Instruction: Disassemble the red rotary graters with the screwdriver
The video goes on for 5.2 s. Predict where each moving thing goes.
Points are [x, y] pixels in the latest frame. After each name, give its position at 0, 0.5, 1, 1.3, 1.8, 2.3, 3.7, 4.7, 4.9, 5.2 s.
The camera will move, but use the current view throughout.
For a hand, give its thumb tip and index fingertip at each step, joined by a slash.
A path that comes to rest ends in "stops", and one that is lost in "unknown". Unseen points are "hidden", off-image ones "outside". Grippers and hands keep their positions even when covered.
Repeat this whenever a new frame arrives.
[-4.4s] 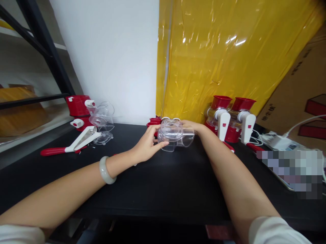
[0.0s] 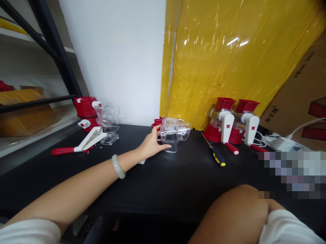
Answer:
clear plastic grater housing: [174, 134] [174, 135] [164, 134] [170, 133] [175, 131] [178, 130] stops
white crank handle with red grip: [143, 161] [143, 161] [143, 161] [145, 153] [146, 154] [144, 148] [145, 143] [146, 138] stops
black and yellow screwdriver: [212, 150] [212, 150] [212, 150] [212, 150] [212, 150] [212, 150] [221, 113] [196, 136] stops
left hand: [171, 147]/[163, 127] [169, 143]/[163, 128] [160, 145]/[156, 130] [160, 145]/[153, 138] [161, 146]/[155, 140] [154, 147]/[157, 139] [157, 135]/[158, 126] [155, 132]/[150, 119] stops

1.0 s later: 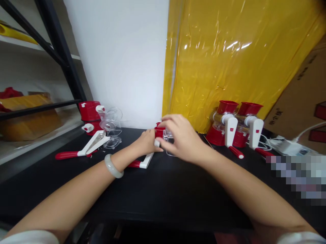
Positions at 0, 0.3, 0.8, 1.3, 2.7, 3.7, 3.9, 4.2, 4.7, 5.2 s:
clear plastic grater housing: [169, 138] [174, 137] [178, 134] [181, 134] stops
white crank handle with red grip: [147, 159] [149, 157] [150, 158] [149, 152] [151, 149] [152, 143] [152, 144] [151, 145] [150, 146] [148, 147]
black and yellow screwdriver: [217, 154] [217, 154] [217, 154] [217, 154] [224, 117] [200, 140] [200, 140] [200, 140] [197, 140] [196, 141]
left hand: [163, 149]/[158, 134] [163, 149]/[155, 142] [164, 150]/[157, 144] [157, 151]/[160, 142] [160, 139]/[161, 130] [158, 136]/[153, 123] [158, 137]/[154, 124] [158, 137]/[154, 124] [156, 138]/[154, 125] [154, 140]/[155, 127]
right hand: [159, 140]/[158, 131] [169, 137]/[173, 120] [175, 133]/[179, 119] [205, 117]/[205, 114] [230, 130]/[234, 123] [210, 144]/[209, 139] [210, 144]/[208, 139] [210, 144]/[210, 139] [208, 147]/[207, 140] [207, 146]/[205, 140]

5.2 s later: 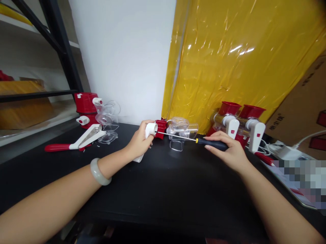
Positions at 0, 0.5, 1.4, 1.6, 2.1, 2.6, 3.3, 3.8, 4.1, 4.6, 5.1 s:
right hand: [207, 146]/[206, 140] [213, 138]/[216, 149] [215, 135]/[218, 144] [214, 138]/[216, 139] [214, 134]/[210, 140] [214, 139]/[217, 139] [218, 134]/[219, 141] [218, 139]/[222, 128] [217, 133]/[213, 140] [223, 132]/[219, 132] [215, 137]/[217, 132]

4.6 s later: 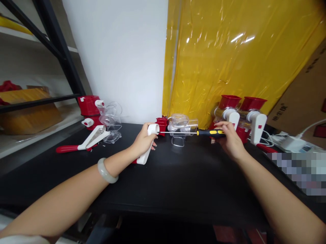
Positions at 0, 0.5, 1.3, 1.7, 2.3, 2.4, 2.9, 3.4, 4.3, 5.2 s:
right hand: [222, 126]/[218, 126] [214, 131]/[216, 126] [215, 131]/[215, 124] [212, 129]/[211, 132] [215, 127]/[207, 133] [213, 129]/[208, 134] [218, 128]/[214, 129] [214, 132]/[216, 127] [223, 124]/[213, 129] [212, 132]/[214, 129]

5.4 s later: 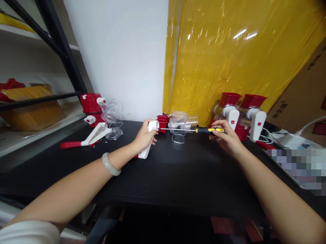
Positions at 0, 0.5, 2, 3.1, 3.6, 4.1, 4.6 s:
right hand: [213, 131]/[214, 126] [212, 127]/[214, 126] [220, 124]/[214, 126] [221, 122]/[214, 128] [217, 125]/[217, 128] [216, 129]/[219, 127] [213, 127]/[216, 129]

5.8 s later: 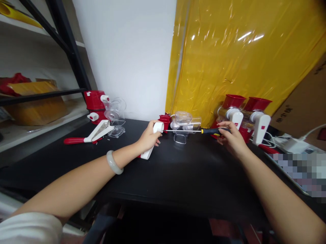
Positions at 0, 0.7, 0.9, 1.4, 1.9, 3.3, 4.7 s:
right hand: [218, 129]/[221, 126] [226, 124]/[217, 127] [219, 128]/[217, 129] [217, 127]/[215, 130] [218, 128]/[216, 127] [222, 123]/[217, 128] [216, 129]/[218, 131]

